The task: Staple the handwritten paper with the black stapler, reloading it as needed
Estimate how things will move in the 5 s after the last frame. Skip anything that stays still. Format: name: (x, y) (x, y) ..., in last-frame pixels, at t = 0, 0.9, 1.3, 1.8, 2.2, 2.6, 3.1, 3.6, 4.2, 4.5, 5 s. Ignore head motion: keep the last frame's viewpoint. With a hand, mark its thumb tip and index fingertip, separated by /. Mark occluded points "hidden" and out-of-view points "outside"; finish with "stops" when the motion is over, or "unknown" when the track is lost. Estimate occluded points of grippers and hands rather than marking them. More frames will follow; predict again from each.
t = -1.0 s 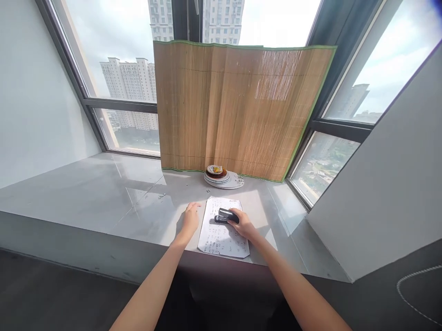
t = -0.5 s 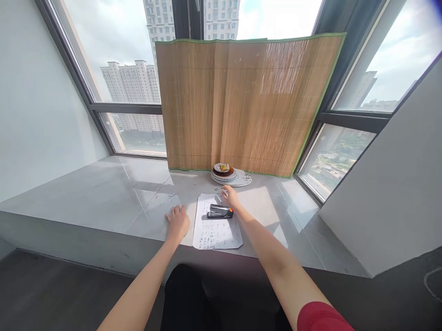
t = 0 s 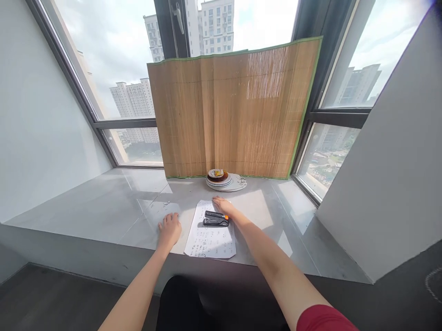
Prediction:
black stapler: (216, 219) (216, 219) (216, 219) (238, 215) (234, 214) (230, 214) (214, 221) (237, 220) stops
small strip of staples: hidden hidden hidden hidden hidden hidden (200, 230) (199, 234) (223, 218) (257, 203) (255, 195)
left hand: (176, 221)/(177, 216) (175, 221)/(177, 216) (225, 233)/(225, 221) (230, 233)/(222, 220) (222, 225)/(213, 210) (194, 216)/(203, 212) (194, 218)/(200, 211) (191, 219)/(198, 212) (194, 219)/(200, 218) (201, 219)/(201, 220) (214, 200)/(212, 199)
right hand: (215, 204)/(211, 203) (219, 203)/(215, 201) (241, 201)/(239, 202) (245, 223)/(242, 215) unknown

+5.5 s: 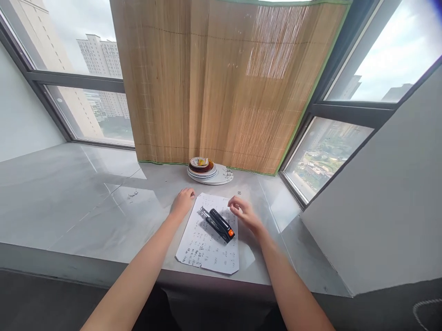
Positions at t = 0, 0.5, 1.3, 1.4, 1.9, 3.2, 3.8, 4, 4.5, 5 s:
black stapler: (219, 224) (218, 222) (226, 208) (226, 208) (227, 208) (227, 206) (228, 206) (227, 206) (225, 212) (224, 211)
small strip of staples: (194, 194) (202, 190) (213, 205) (213, 205) (213, 206) (212, 204) hidden hidden hidden hidden
left hand: (194, 199)/(194, 197) (201, 189)/(204, 192) (215, 208)/(214, 206) (216, 209)/(214, 208) (214, 208)/(213, 208) (214, 205)/(213, 203) (213, 205)/(213, 204) (212, 206)/(212, 207) (213, 211)/(216, 204) (214, 211)/(214, 207)
right hand: (229, 209)/(230, 210) (219, 230)/(215, 216) (225, 208)/(224, 201) (225, 208)/(224, 201) (226, 208)/(224, 202) (227, 207)/(225, 201) (227, 207)/(224, 201) (227, 207)/(225, 201) (223, 211)/(221, 205) (223, 211)/(221, 205)

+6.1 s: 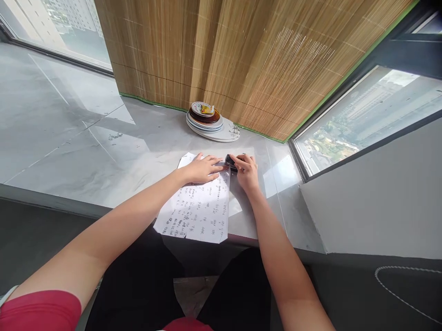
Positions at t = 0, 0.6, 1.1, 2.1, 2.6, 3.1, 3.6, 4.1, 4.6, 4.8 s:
black stapler: (233, 164) (230, 165) (230, 164) (214, 169) (216, 185) (216, 185) (216, 185) (216, 185) (242, 201) (244, 205)
left hand: (217, 176)/(226, 170) (218, 176)/(227, 170) (218, 176)/(226, 171) (191, 134)/(193, 145) (187, 136)/(188, 144) (153, 153)/(159, 155) (129, 151)/(136, 157) (196, 180)/(201, 171) (199, 176)/(205, 169) (198, 175)/(204, 170)
right hand: (239, 164)/(228, 157) (240, 165)/(229, 157) (237, 165)/(225, 158) (215, 171)/(214, 158) (253, 162)/(249, 160) (213, 154)/(215, 147) (198, 153)/(203, 142) (231, 160)/(227, 158) (229, 184)/(227, 175) (231, 183)/(233, 178)

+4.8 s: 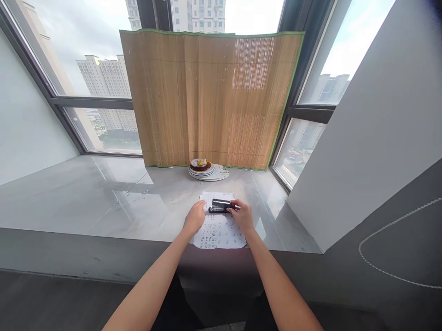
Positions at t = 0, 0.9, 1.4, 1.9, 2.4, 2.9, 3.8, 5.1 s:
black stapler: (222, 206) (197, 209) (209, 200) (224, 204) (226, 208) (226, 208) (226, 208) (231, 193)
small strip of staples: hidden hidden (181, 207) (184, 204) (212, 196) (236, 188) (241, 182) (241, 182)
left hand: (204, 207)/(208, 202) (179, 201)/(188, 193) (180, 202)/(181, 201) (184, 202)/(185, 197) (187, 193)/(202, 197) (193, 205)/(194, 210) (203, 187)/(204, 184) (218, 182)/(215, 179)
right hand: (228, 207)/(229, 203) (200, 212)/(194, 214) (213, 205)/(211, 202) (225, 207)/(225, 202) (193, 208)/(190, 210) (236, 188)/(237, 189) (233, 186)/(237, 194) (230, 193)/(230, 193)

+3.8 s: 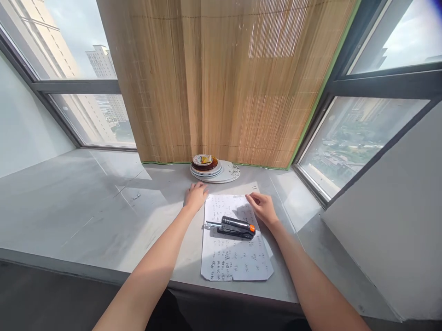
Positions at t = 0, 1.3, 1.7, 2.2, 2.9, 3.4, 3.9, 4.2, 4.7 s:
black stapler: (236, 228) (243, 204) (242, 205) (243, 205) (245, 203) (244, 204) (246, 203) (248, 205) (254, 197)
left hand: (206, 189)/(209, 185) (226, 188)/(222, 183) (233, 201)/(232, 199) (232, 203)/(232, 201) (231, 200)/(230, 200) (233, 202)/(232, 202) (230, 203)/(228, 201) (230, 204)/(230, 200) (229, 201)/(233, 200)
right hand: (246, 193)/(251, 204) (241, 204)/(241, 203) (240, 205)/(240, 204) (240, 205)/(241, 205) (242, 204)/(240, 200) (242, 205)/(239, 202) (244, 204)/(246, 204) (246, 207)/(245, 203) (252, 193)/(250, 189)

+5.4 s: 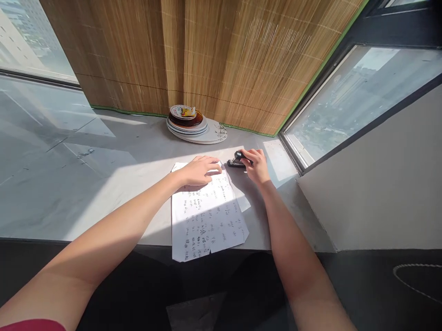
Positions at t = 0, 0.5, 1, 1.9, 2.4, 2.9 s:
black stapler: (239, 160) (235, 162) (229, 161) (228, 161) (225, 160) (238, 157)
right hand: (241, 158)/(235, 154) (235, 159)/(227, 155) (231, 158)/(223, 153) (231, 159)/(222, 153) (229, 163)/(218, 159) (242, 161)/(240, 152)

